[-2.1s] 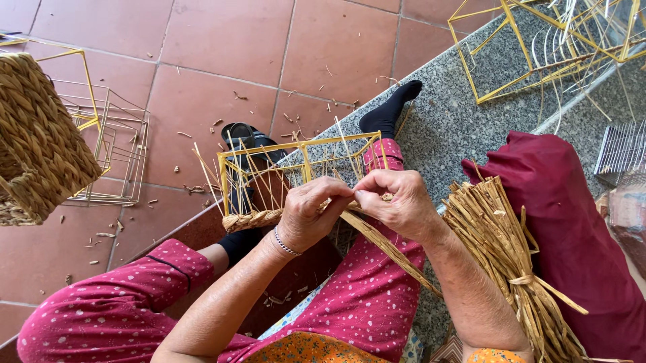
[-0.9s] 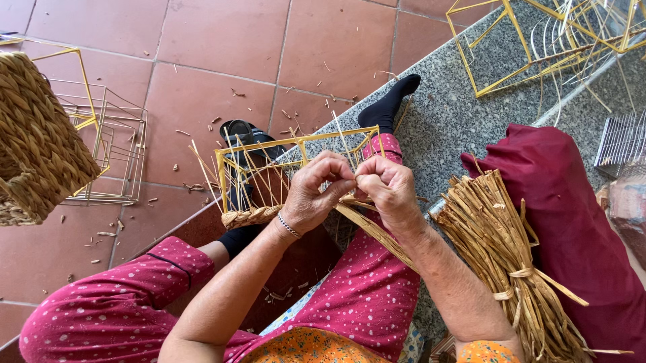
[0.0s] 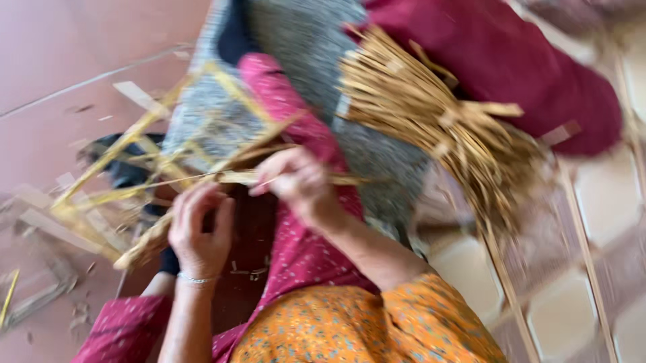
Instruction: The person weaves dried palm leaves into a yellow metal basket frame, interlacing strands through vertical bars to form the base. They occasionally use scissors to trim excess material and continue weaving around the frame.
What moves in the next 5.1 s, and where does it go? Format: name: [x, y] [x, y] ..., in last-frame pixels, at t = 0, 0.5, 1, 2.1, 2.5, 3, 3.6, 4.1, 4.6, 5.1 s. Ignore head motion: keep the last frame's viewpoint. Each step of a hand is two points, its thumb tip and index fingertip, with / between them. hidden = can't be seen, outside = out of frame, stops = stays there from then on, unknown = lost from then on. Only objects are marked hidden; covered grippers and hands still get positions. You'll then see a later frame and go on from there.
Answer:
yellow wire basket frame with woven base: [177, 166] [213, 155] [194, 149] [183, 165] [179, 166] [180, 166] [171, 172] [171, 172] [173, 176] [174, 171]
dark metal scissors: [412, 242] [412, 242] [402, 266] [274, 222] [269, 219] [267, 210] [352, 214] [401, 265] [375, 299] [375, 299]
left hand: [223, 203]/[212, 193] [231, 174]/[235, 169] [233, 175]/[227, 172] [237, 157]/[237, 153] [239, 160]/[235, 157] [244, 161]/[238, 161] [236, 231]/[232, 230] [239, 254]/[224, 237] [223, 187]/[200, 170] [222, 169]/[228, 171]
right hand: [275, 175]/[273, 176] [389, 222]/[389, 218] [402, 278]/[410, 266] [266, 234]/[278, 193] [266, 224]/[273, 184] [263, 210]/[277, 188] [343, 214]/[353, 190] [401, 268]/[415, 251] [292, 191]/[292, 181] [275, 166]/[270, 159]

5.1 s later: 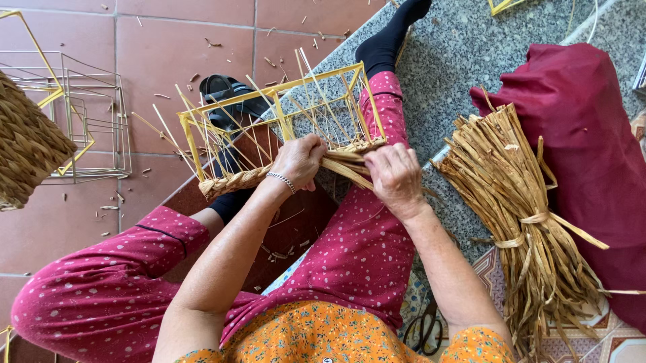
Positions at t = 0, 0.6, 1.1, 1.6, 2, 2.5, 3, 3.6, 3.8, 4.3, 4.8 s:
left hand: [323, 147]/[324, 151] [327, 149]/[323, 140] [322, 163]/[334, 147] [342, 165]/[342, 149] [332, 170]/[335, 164] [334, 143]/[333, 139] [328, 150]/[317, 127] [312, 174]/[320, 159] [339, 183]/[345, 175] [344, 160]/[348, 143] [356, 164]/[356, 144]
right hand: [365, 164]/[367, 156] [357, 168]/[362, 168] [354, 183]/[354, 163] [358, 158]/[364, 159] [347, 153]/[362, 151] [347, 175]/[368, 159] [360, 163]/[371, 157] [364, 158]/[374, 152] [362, 155]/[373, 150] [369, 158]/[373, 150] [373, 144]/[382, 141]

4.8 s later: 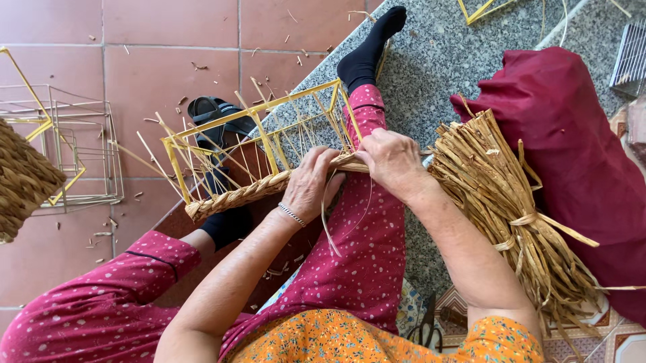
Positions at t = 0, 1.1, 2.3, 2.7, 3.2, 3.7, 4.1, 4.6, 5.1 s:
long dried palm leaf strand: hidden [498, 165] [431, 175] [468, 164] [427, 157] [413, 150] [455, 170] [456, 132] [434, 142]
left hand: [339, 175]/[337, 156] [335, 160]/[332, 156] [329, 179]/[332, 175] [329, 178]/[331, 175] [330, 151]/[320, 123] [334, 151]/[330, 154] [339, 170]/[349, 144] [350, 158]/[350, 145] [346, 166]/[342, 163]
right hand: [355, 155]/[363, 151] [494, 156]/[498, 158] [349, 169]/[356, 163] [341, 159]/[348, 157] [360, 161]/[372, 158] [365, 164]/[363, 164] [379, 158]/[381, 152] [375, 150]/[375, 146] [352, 150]/[369, 144]

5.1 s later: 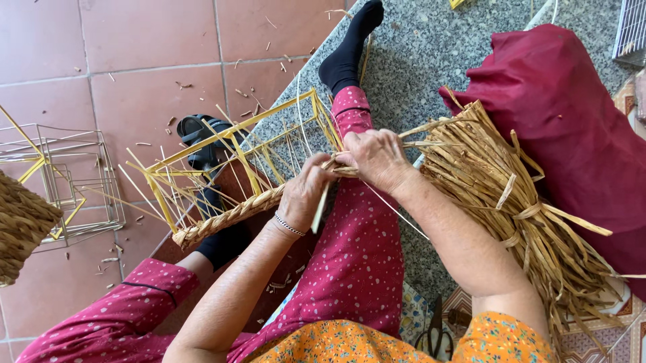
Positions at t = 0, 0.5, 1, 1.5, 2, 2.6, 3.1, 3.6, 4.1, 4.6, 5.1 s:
yellow wire basket frame with woven base: [245, 169] [244, 168] [246, 165] [248, 167] [252, 173] [260, 167] [255, 167] [256, 171] [245, 177] [277, 205] [284, 177]
long dried palm leaf strand: [419, 141] [430, 160] [422, 160] [402, 64] [390, 80] [297, 94] [297, 98] [332, 108] [393, 152] [408, 224] [383, 255]
left hand: [331, 175]/[327, 173] [333, 155]/[317, 124] [341, 174]/[342, 149] [334, 149]/[323, 138] [340, 159]/[338, 154] [334, 176]/[335, 156] [338, 173]/[340, 166] [347, 159]/[343, 159] [327, 151]/[321, 164] [234, 250]/[244, 248] [244, 221]/[234, 216]
right hand: [338, 157]/[355, 149] [361, 159]/[369, 149] [382, 161]/[381, 155] [348, 140]/[346, 136] [344, 147]/[331, 140] [364, 143]/[361, 138] [377, 123]/[366, 132] [391, 131]/[380, 138] [409, 141]/[401, 143] [356, 242]/[362, 248] [341, 268]/[347, 263]

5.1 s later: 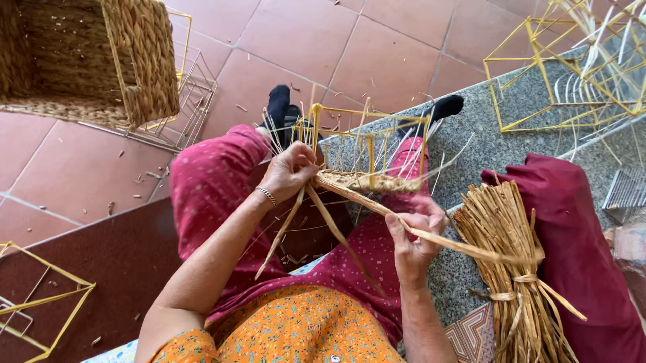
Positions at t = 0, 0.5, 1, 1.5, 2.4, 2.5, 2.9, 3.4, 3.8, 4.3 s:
yellow wire basket frame with woven base: [363, 151] [364, 141] [358, 145] [353, 143] [352, 137] stops
long dried palm leaf strand: [416, 230] [395, 213] [375, 230] [334, 285] [338, 267] [338, 271] [336, 272] [333, 267] [339, 271] [338, 271]
left hand: [314, 169]/[309, 161] [311, 196]/[326, 168] [321, 175]/[329, 171] [314, 179]/[317, 177] [316, 185]/[314, 160] [320, 184]/[319, 162] [324, 179]/[318, 170] [322, 179]/[316, 172] [327, 171]/[317, 166] [326, 166]/[316, 171]
right hand: [387, 219]/[392, 218] [411, 219]/[403, 219] [387, 236]/[379, 239] [335, 218]/[332, 211] [338, 187]/[341, 182] [328, 188]/[332, 183] [322, 186]/[325, 178] [333, 174]/[339, 159] [337, 185]/[341, 177] [328, 206]/[326, 217]

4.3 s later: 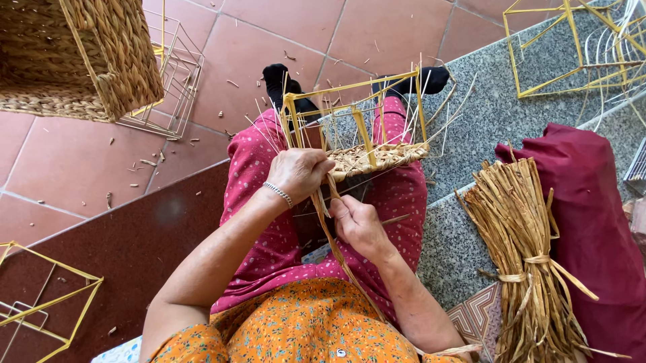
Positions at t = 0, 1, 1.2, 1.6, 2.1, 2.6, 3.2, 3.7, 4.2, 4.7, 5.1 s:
long dried palm leaf strand: [348, 272] [348, 275] [344, 275] [344, 272] [347, 272] [354, 278] [424, 289] [450, 262] [450, 271] [432, 221] hidden
left hand: [332, 162]/[321, 166] [336, 176]/[311, 154] [335, 169]/[338, 159] [347, 161]/[340, 163] [348, 174]/[343, 169] [342, 170]/[343, 162] [324, 190]/[348, 173] [345, 181]/[341, 173] [339, 179]/[339, 172] [333, 173]/[327, 173] [340, 166]/[333, 159]
right hand: [336, 203]/[334, 213] [372, 161]/[379, 164] [370, 161]/[376, 161] [372, 164]/[378, 163] [368, 157]/[370, 145] [331, 215]/[339, 204] [360, 183]/[360, 168] [363, 173]/[364, 171] [358, 181]/[354, 159] [348, 176]/[354, 176] [345, 185]/[351, 185]

